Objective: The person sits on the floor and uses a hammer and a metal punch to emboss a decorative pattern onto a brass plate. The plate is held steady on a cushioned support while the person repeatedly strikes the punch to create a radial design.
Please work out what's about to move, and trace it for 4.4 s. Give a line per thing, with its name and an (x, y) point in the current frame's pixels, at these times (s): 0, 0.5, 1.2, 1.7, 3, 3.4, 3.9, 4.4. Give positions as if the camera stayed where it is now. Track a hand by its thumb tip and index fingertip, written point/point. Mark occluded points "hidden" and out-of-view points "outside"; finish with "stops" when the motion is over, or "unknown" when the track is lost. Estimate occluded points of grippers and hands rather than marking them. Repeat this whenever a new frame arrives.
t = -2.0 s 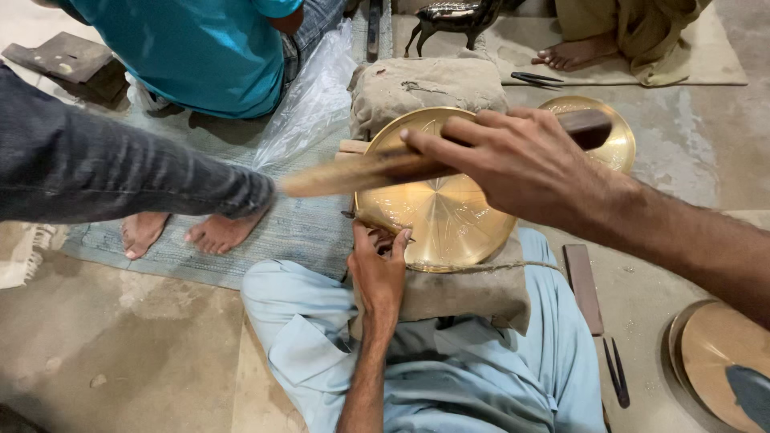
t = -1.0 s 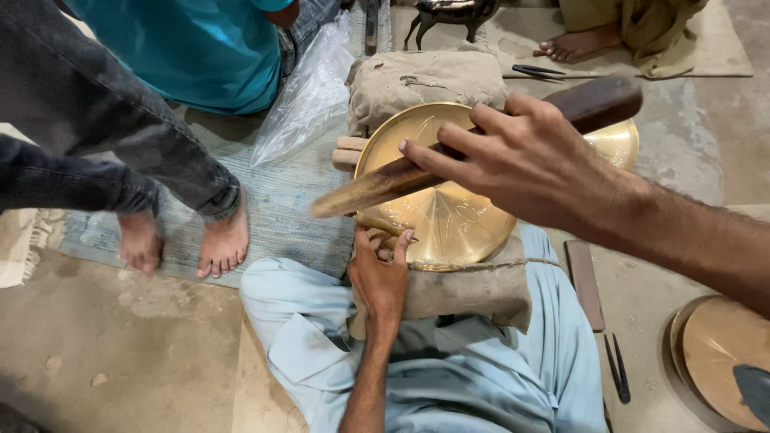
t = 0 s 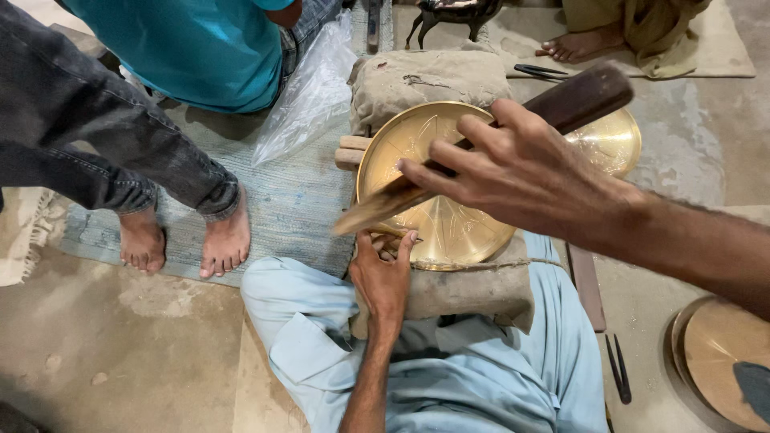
long wooden mallet stick: (484, 154) (490, 156) (466, 162) (482, 162) (522, 151) (480, 142) (495, 148) (509, 151)
small metal punch: (391, 230) (393, 232) (390, 230) (392, 231) (404, 214) (405, 214) (407, 217) (408, 220)
left hand: (412, 233)/(382, 224) (418, 235)/(382, 224) (412, 233)/(378, 219) (415, 234)/(387, 227) (421, 233)/(398, 209) (422, 234)/(401, 207) (425, 235)/(406, 214) (428, 237)/(406, 216)
right hand: (458, 169)/(405, 159) (473, 169)/(415, 159) (479, 161)/(413, 151) (461, 181)/(406, 167) (516, 168)/(470, 134) (509, 166)/(468, 116) (503, 155)/(459, 120) (507, 163)/(457, 137)

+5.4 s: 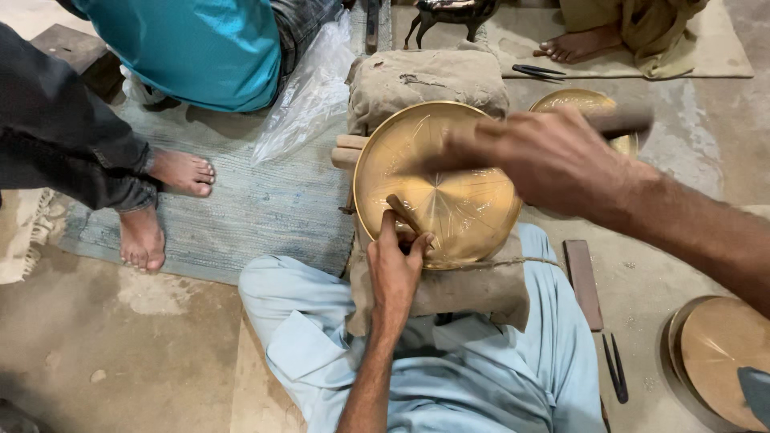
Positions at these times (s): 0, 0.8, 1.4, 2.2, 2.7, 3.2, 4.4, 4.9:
long wooden mallet stick: (511, 144) (498, 146) (485, 141) (501, 147) (507, 151) (510, 150) (501, 148) (531, 142)
small metal punch: (408, 218) (409, 222) (407, 223) (409, 226) (410, 227) (411, 226) (412, 232) (373, 204)
left hand: (430, 234)/(406, 219) (432, 239)/(401, 218) (428, 237)/(395, 211) (434, 243)/(398, 215) (435, 243)/(404, 223) (436, 243)/(406, 224) (440, 249)/(412, 231) (399, 214)/(370, 192)
right hand: (509, 143)/(451, 142) (505, 152)/(452, 129) (511, 149)/(458, 116) (496, 150)/(447, 132) (498, 159)/(446, 146) (498, 162)/(450, 148) (495, 155)/(431, 139) (557, 164)/(511, 113)

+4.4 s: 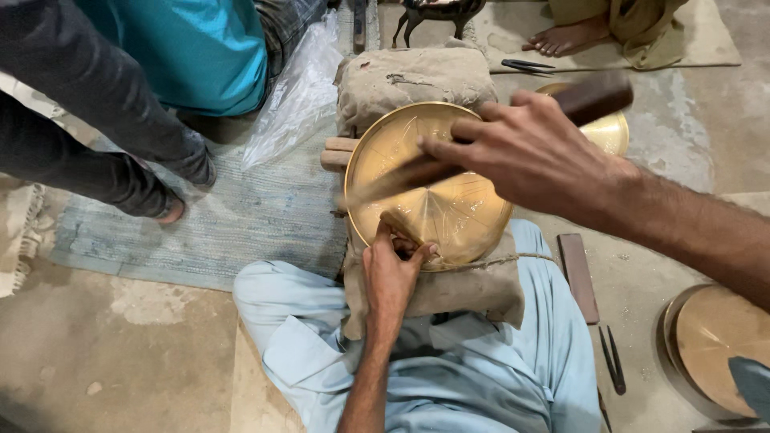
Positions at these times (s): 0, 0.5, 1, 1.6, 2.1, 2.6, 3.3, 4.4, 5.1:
long wooden mallet stick: (491, 144) (521, 138) (547, 149) (538, 145) (458, 130) (479, 123) (513, 134) (502, 129) (509, 135)
small metal punch: (404, 231) (364, 203) (384, 191) (386, 191) (387, 189) (388, 189) (396, 191) (399, 192) (405, 193)
left hand: (434, 248)/(405, 230) (391, 213)/(361, 191) (405, 205)/(362, 174) (406, 202)/(380, 180) (405, 202)/(383, 187) (407, 204)/(386, 184) (413, 206)/(389, 181) (419, 211)/(396, 183) (419, 213)/(401, 184)
right hand: (485, 152)/(421, 137) (547, 160)/(501, 109) (561, 172)/(529, 123) (534, 151)/(495, 121) (495, 140)/(453, 101) (492, 128)/(452, 92) (508, 139)/(466, 111) (504, 139)/(468, 111) (516, 137)/(483, 106)

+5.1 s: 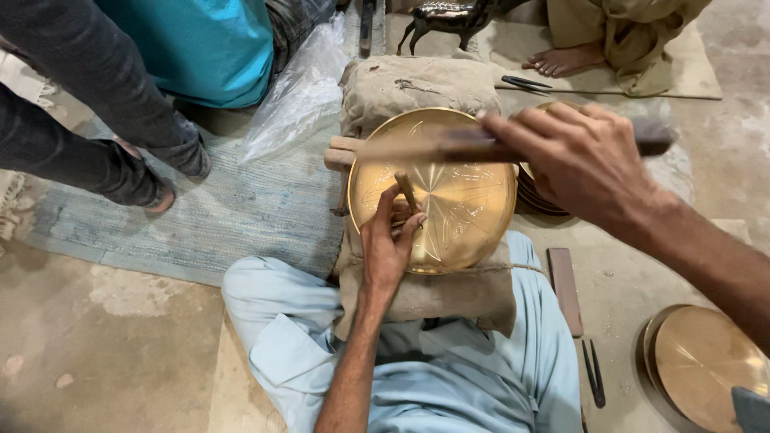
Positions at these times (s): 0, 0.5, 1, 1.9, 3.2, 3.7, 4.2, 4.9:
long wooden mallet stick: (515, 143) (525, 150) (549, 143) (524, 123) (521, 159) (522, 163) (528, 156) (530, 157)
small metal punch: (408, 195) (410, 196) (413, 194) (415, 196) (418, 203) stops
left hand: (421, 215)/(404, 186) (423, 216)/(408, 186) (425, 217)/(406, 185) (422, 218)/(404, 182) (429, 224)/(415, 195) (430, 225)/(417, 194) stops
right hand: (522, 146)/(492, 114) (538, 155)/(495, 124) (546, 150)/(495, 141) (555, 157)/(539, 98) (540, 168)/(503, 134) (538, 173)/(502, 136) (531, 179)/(520, 149) (541, 160)/(510, 132)

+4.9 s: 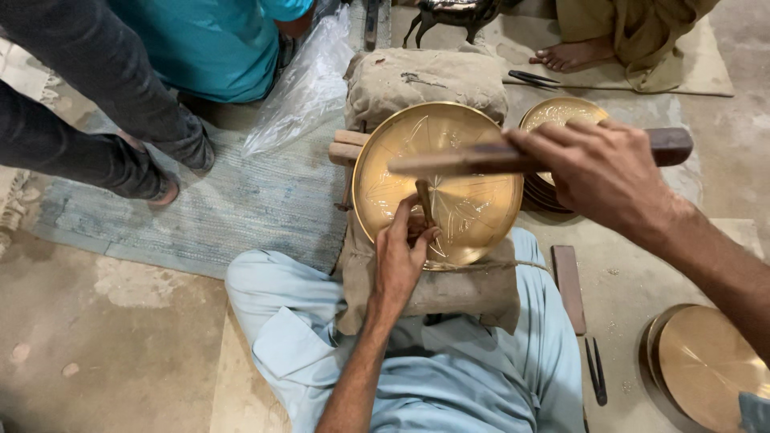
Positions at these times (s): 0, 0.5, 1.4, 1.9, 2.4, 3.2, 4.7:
long wooden mallet stick: (539, 156) (555, 168) (460, 372) (460, 372) (460, 372) (468, 381) (552, 163)
small metal punch: (426, 206) (429, 212) (282, 248) (268, 255) (291, 250) (353, 207) (392, 182)
left hand: (436, 229)/(422, 197) (442, 237)/(423, 198) (312, 260)/(280, 244) (296, 270)/(267, 247) (317, 265)/(285, 243) (378, 232)/(348, 205) (404, 202)/(388, 169)
right hand: (550, 160)/(519, 131) (563, 174)/(523, 146) (571, 342)/(569, 327) (577, 353)/(552, 355) (560, 348)/(565, 349) (488, 400)/(480, 364) (557, 227)/(571, 174)

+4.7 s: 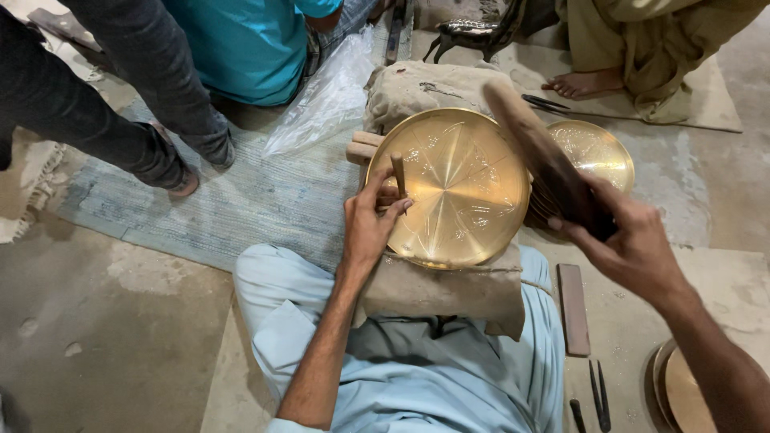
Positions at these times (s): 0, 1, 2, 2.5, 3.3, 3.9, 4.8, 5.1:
long wooden mallet stick: (553, 166) (531, 139) (519, 146) (503, 132) (475, 123) (494, 136) (507, 137) (503, 137)
small metal punch: (399, 180) (400, 181) (396, 186) (396, 189) (394, 191) (394, 195) (394, 205) (394, 207)
left hand: (409, 201)/(396, 168) (409, 204)/(397, 170) (412, 206)/(393, 179) (408, 209)/(390, 180) (410, 209)/(391, 182) (410, 212)/(391, 188) (414, 216)/(392, 196) (414, 217)/(389, 199)
right hand: (558, 229)/(572, 179) (526, 143)/(500, 112) (509, 147)/(475, 111) (513, 142)/(469, 113) (502, 143)/(463, 108) (514, 145)/(463, 120) (491, 148)/(439, 118) (480, 152)/(432, 123)

